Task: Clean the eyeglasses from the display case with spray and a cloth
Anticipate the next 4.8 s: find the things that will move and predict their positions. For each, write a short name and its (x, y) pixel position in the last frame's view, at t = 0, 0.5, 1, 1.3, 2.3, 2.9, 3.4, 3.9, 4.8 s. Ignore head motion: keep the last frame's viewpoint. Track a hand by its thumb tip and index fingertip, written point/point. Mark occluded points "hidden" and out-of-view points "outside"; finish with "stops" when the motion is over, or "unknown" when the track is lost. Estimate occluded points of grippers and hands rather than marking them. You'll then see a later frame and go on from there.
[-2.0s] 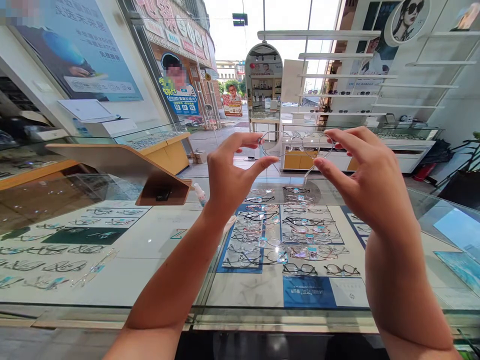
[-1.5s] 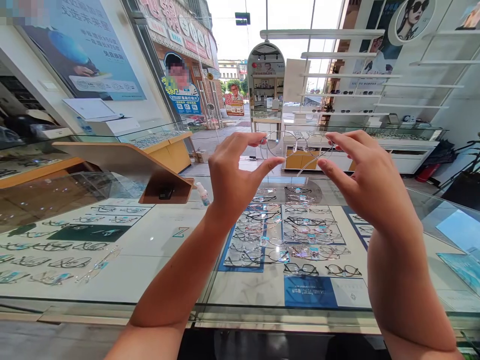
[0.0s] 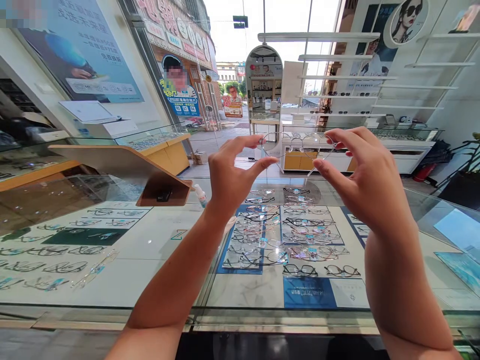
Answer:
thin metal-frame eyeglasses: (294, 146) (294, 145) (295, 146) (295, 146) (294, 144) (292, 142) (289, 139) (284, 142) (285, 142)
left hand: (279, 159)/(265, 140) (279, 159)/(265, 140) (281, 160)/(264, 141) (280, 161)/(265, 141) (280, 161)/(263, 139) (277, 158)/(263, 135) (278, 157)/(259, 130) (277, 162)/(255, 136) (274, 159)/(247, 128)
right hand: (320, 163)/(317, 138) (320, 161)/(316, 135) (320, 161)/(316, 135) (320, 162)/(316, 135) (319, 161)/(316, 136) (317, 160)/(316, 133) (311, 158)/(311, 122) (311, 148)/(310, 130) (325, 142)/(316, 141)

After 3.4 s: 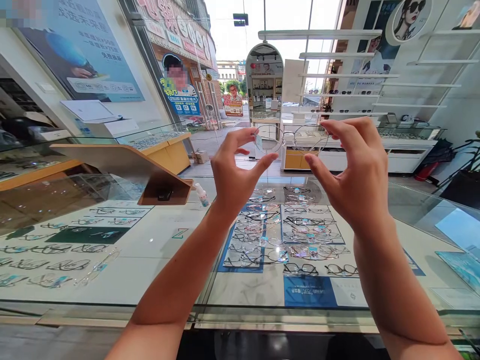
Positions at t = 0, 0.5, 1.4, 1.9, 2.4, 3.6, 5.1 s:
thin metal-frame eyeglasses: (289, 138) (285, 141) (286, 141) (286, 141) (287, 142) (293, 148) (304, 189)
left hand: (278, 157)/(259, 130) (278, 162)/(256, 136) (274, 158)/(248, 127) (276, 169)/(241, 129) (278, 167)/(249, 129) (281, 159)/(281, 159) (293, 194)/(292, 198)
right hand: (312, 158)/(312, 121) (312, 148)/(310, 129) (325, 141)/(316, 141) (330, 138)/(319, 140) (334, 139)/(319, 139) (305, 157)/(305, 164) (354, 194)/(359, 202)

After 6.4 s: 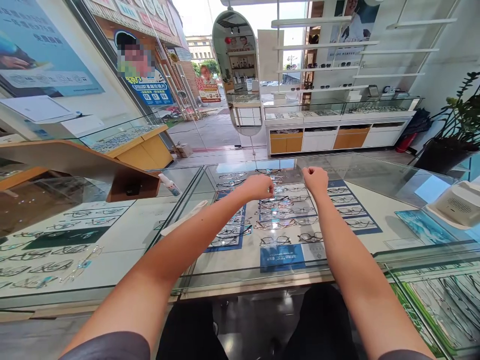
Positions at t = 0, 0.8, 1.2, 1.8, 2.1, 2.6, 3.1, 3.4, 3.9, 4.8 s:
thin metal-frame eyeglasses: (276, 187) (275, 177) (271, 171) (237, 181) (232, 183) (229, 183) (230, 183) (229, 188) (232, 194) (234, 191)
left hand: (271, 196)/(270, 195) (267, 183)/(268, 182) (267, 169)/(266, 171) (233, 183)/(232, 187) (228, 185)/(229, 189) (224, 182)/(226, 185) (226, 183)/(227, 188) (226, 183)/(227, 187) (227, 186)/(230, 190) (231, 186)/(232, 191)
right hand: (305, 171)/(309, 178) (301, 170)/(303, 178) (298, 169)/(303, 178) (287, 174)/(292, 182) (271, 189)/(272, 191) (272, 193)/(273, 196) (272, 189)/(273, 191) (257, 180)/(258, 178) (244, 192)/(243, 192) (240, 194)/(238, 196)

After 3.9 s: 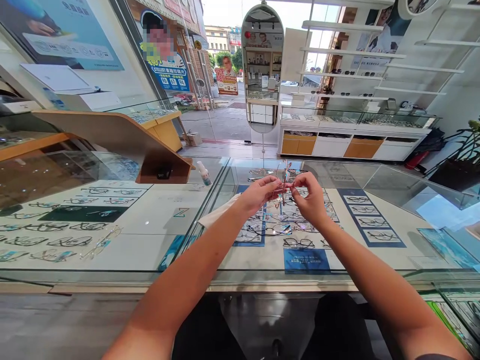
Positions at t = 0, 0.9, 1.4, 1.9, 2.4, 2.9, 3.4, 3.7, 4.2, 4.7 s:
thin metal-frame eyeglasses: (283, 189) (285, 187) (285, 185) (284, 182) (284, 182) (285, 181) (285, 181) (286, 181) (282, 185) (274, 185)
left hand: (283, 180)/(279, 185) (284, 181)/(279, 186) (285, 182)/(280, 185) (283, 180)/(280, 184) (284, 180)/(280, 184) (285, 180)/(280, 184) (286, 182)/(280, 185) (286, 182)/(279, 185) (277, 189)/(272, 193) (270, 187)/(265, 190)
right hand: (293, 189)/(295, 188) (291, 190)/(291, 192) (285, 192)/(287, 192) (284, 195)/(285, 194) (282, 198)/(282, 194) (286, 194)/(286, 194) (285, 193)/(287, 194) (288, 192)/(288, 194) (296, 195)/(298, 198) (304, 187)/(310, 193)

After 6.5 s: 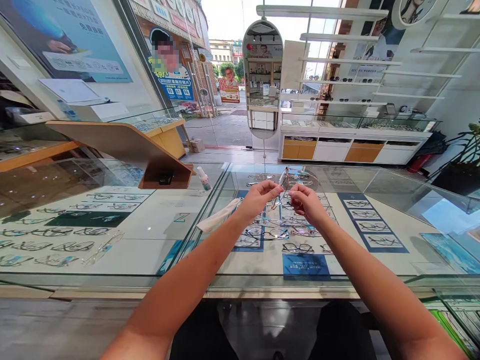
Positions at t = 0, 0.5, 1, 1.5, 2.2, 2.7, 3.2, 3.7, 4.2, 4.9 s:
thin metal-frame eyeglasses: (283, 185) (283, 186) (285, 187) (265, 177) (281, 190) (281, 189) (286, 183) (295, 179) (298, 176) (276, 195)
small white spray bottle: (203, 178) (203, 178) (203, 178) (203, 178) (203, 178) (203, 178) (203, 178) hidden hidden (263, 191)
left hand: (284, 188)/(280, 193) (284, 189)/(280, 193) (285, 190)/(281, 193) (268, 175)/(263, 178) (284, 188)/(279, 191) (283, 188)/(279, 191) (285, 192)/(285, 192) (216, 171)/(191, 164) unknown
right hand: (288, 193)/(295, 198) (287, 195)/(294, 198) (286, 193)/(292, 197) (286, 194)/(292, 205) (285, 194)/(291, 208) (277, 203)/(283, 190) (280, 198)/(279, 191) (293, 188)/(289, 188) (296, 185)/(291, 188) (285, 193)/(276, 197)

